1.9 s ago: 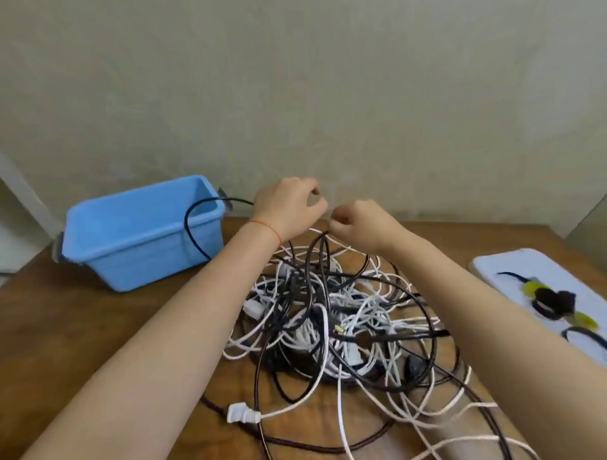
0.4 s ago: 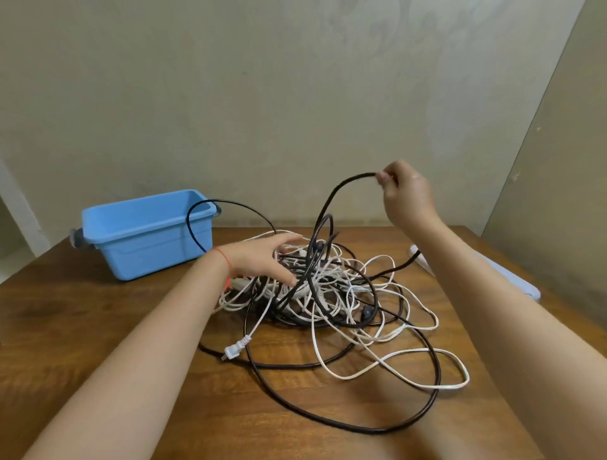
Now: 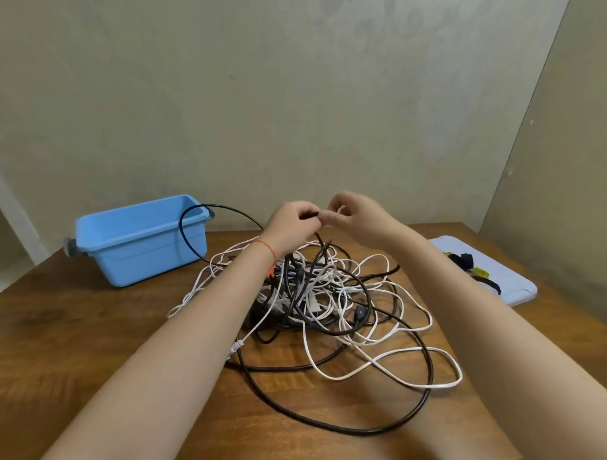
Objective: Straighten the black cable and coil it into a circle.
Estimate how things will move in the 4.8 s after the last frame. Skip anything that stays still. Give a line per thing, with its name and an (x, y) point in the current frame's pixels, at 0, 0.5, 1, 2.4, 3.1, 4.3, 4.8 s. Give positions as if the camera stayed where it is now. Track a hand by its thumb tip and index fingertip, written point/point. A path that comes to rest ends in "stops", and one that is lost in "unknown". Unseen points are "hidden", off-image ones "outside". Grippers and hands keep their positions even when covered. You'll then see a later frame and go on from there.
thick black cable: (313, 216) (329, 184) (318, 198) (294, 201) (317, 202) (287, 227) (275, 192)
left hand: (323, 220)/(322, 221) (293, 229)/(290, 242) (288, 192)/(285, 207) (261, 182)/(272, 188) (312, 231)/(315, 235) (288, 206)/(296, 214) (271, 195)/(254, 209)
right hand: (324, 212)/(329, 220) (394, 157)/(387, 176) (346, 221)/(354, 208) (305, 248)/(311, 241) (346, 175)/(339, 183) (287, 249)/(288, 247) (283, 197)/(290, 198)

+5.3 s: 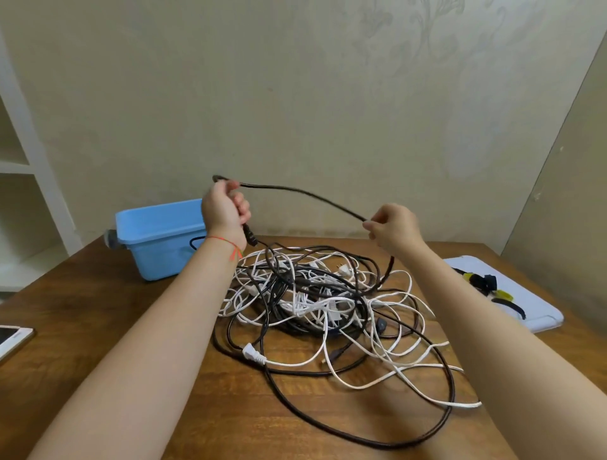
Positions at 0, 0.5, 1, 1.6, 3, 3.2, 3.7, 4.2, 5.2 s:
thick black cable: (303, 193) (323, 198) (318, 213) (332, 212) (307, 201) (308, 184) (341, 200) (337, 225) (303, 177)
left hand: (230, 187)/(238, 188) (320, 229)/(313, 242) (279, 215)/(269, 235) (327, 247)/(308, 258) (287, 226)/(286, 240) (255, 242)/(250, 247) (330, 215)/(324, 231) (339, 229)/(330, 242) (251, 178)/(247, 208)
right hand: (368, 223)/(373, 225) (325, 231)/(326, 238) (370, 247)/(384, 249) (358, 174)/(354, 176) (318, 218)/(316, 218) (379, 191)/(376, 190) (377, 211)/(378, 197) (338, 207)/(337, 210) (324, 199)/(313, 216)

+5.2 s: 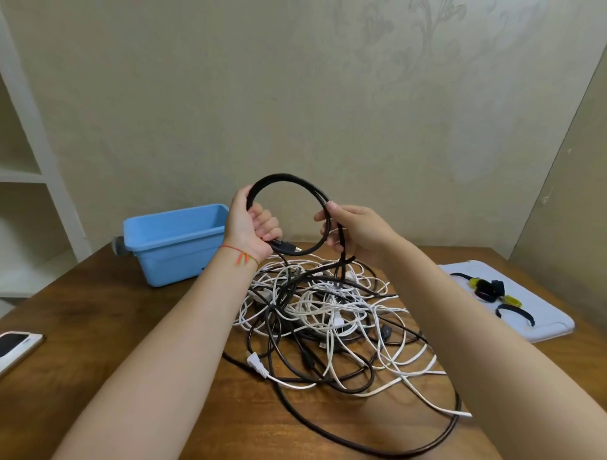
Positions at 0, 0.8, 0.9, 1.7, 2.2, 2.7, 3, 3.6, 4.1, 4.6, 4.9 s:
thick black cable: (305, 184) (310, 190) (320, 187) (327, 174) (329, 314) (319, 298) (334, 224) (320, 210) (328, 194) (312, 192) (312, 191)
left hand: (254, 186)/(250, 216) (264, 185)/(265, 208) (265, 176)/(268, 206) (288, 195)/(308, 207) (341, 226)/(328, 255) (340, 227)/(342, 231) (318, 189)/(328, 188) (317, 228)/(305, 238) (274, 171)/(262, 203) (243, 177)/(253, 210) (258, 179)/(264, 211)
right hand: (327, 206)/(316, 223) (355, 222)/(347, 237) (345, 212)/(329, 231) (352, 178)/(344, 199) (308, 259)/(321, 234) (312, 248)/(310, 220) (318, 256)/(313, 247) (317, 219)/(322, 226) (330, 253)/(333, 254) (377, 247)/(369, 242) (328, 271)/(328, 263)

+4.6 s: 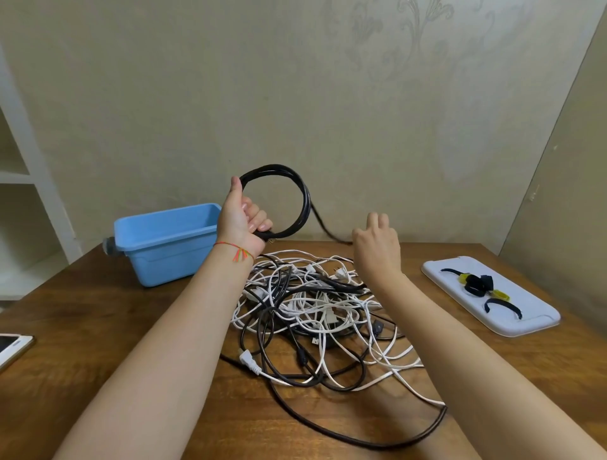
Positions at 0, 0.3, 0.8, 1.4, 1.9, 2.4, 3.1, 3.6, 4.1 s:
thick black cable: (303, 190) (303, 189) (317, 186) (312, 232) (309, 253) (302, 225) (297, 200) (327, 223) (307, 209)
left hand: (234, 176)/(244, 208) (249, 177)/(255, 209) (259, 181)/(271, 213) (277, 219)/(269, 231) (273, 249)/(271, 255) (314, 240)/(303, 242) (290, 179)/(298, 191) (332, 237)/(320, 244) (297, 180)/(303, 189)
right hand: (368, 244)/(361, 239) (320, 268)/(320, 260) (278, 261)/(288, 265) (337, 197)/(336, 190) (341, 224)/(340, 230) (317, 219)/(321, 213) (300, 260)/(306, 263) (334, 174)/(330, 181) (307, 251)/(312, 252)

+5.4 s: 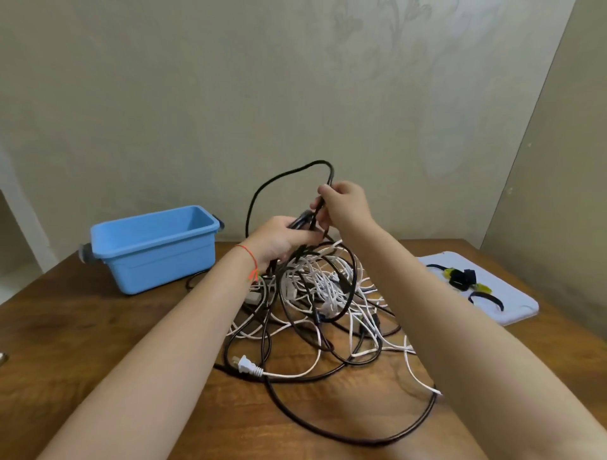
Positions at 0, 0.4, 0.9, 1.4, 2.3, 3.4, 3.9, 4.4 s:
thick black cable: (305, 219) (293, 205) (297, 201) (301, 209) (327, 223) (315, 224) (306, 231) (276, 224)
left hand: (320, 237)/(314, 237) (301, 188)/(304, 201) (288, 210)/(290, 212) (310, 222)/(304, 228) (315, 242)/(306, 253) (272, 195)/(272, 205) (308, 205)/(304, 222) (254, 202)/(251, 221)
right hand: (323, 192)/(319, 201) (299, 235)/(301, 234) (314, 175)/(315, 186) (323, 174)/(323, 181) (354, 142)/(352, 152) (360, 165)/(361, 167) (347, 195)/(345, 189) (366, 200)/(360, 196)

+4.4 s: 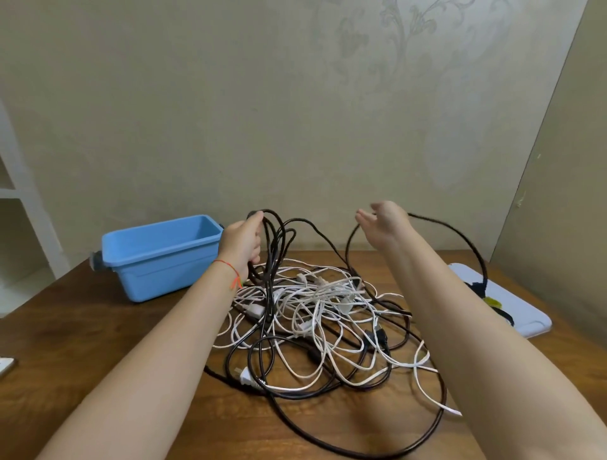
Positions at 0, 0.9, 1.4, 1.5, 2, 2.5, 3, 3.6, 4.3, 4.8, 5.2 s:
thick black cable: (281, 235) (279, 204) (299, 234) (298, 236) (299, 216) (308, 218) (293, 194) (289, 203) (290, 191) (301, 322) (288, 308)
left hand: (259, 213)/(256, 232) (205, 182)/(207, 210) (250, 193)/(234, 221) (252, 194)/(233, 222) (283, 203)/(280, 232) (293, 218)/(272, 245) (257, 201)/(260, 239) (258, 193)/(247, 225) (251, 214)/(258, 240) (297, 213)/(291, 246) (307, 229)/(278, 253)
right hand: (370, 211)/(364, 208) (317, 216)/(314, 228) (328, 235)/(346, 250) (328, 243)/(339, 258) (318, 189)/(307, 216) (313, 220)/(316, 227) (305, 205)/(316, 229) (297, 217)/(308, 234) (300, 210)/(301, 222) (296, 266)/(292, 253) (286, 255)/(297, 255)

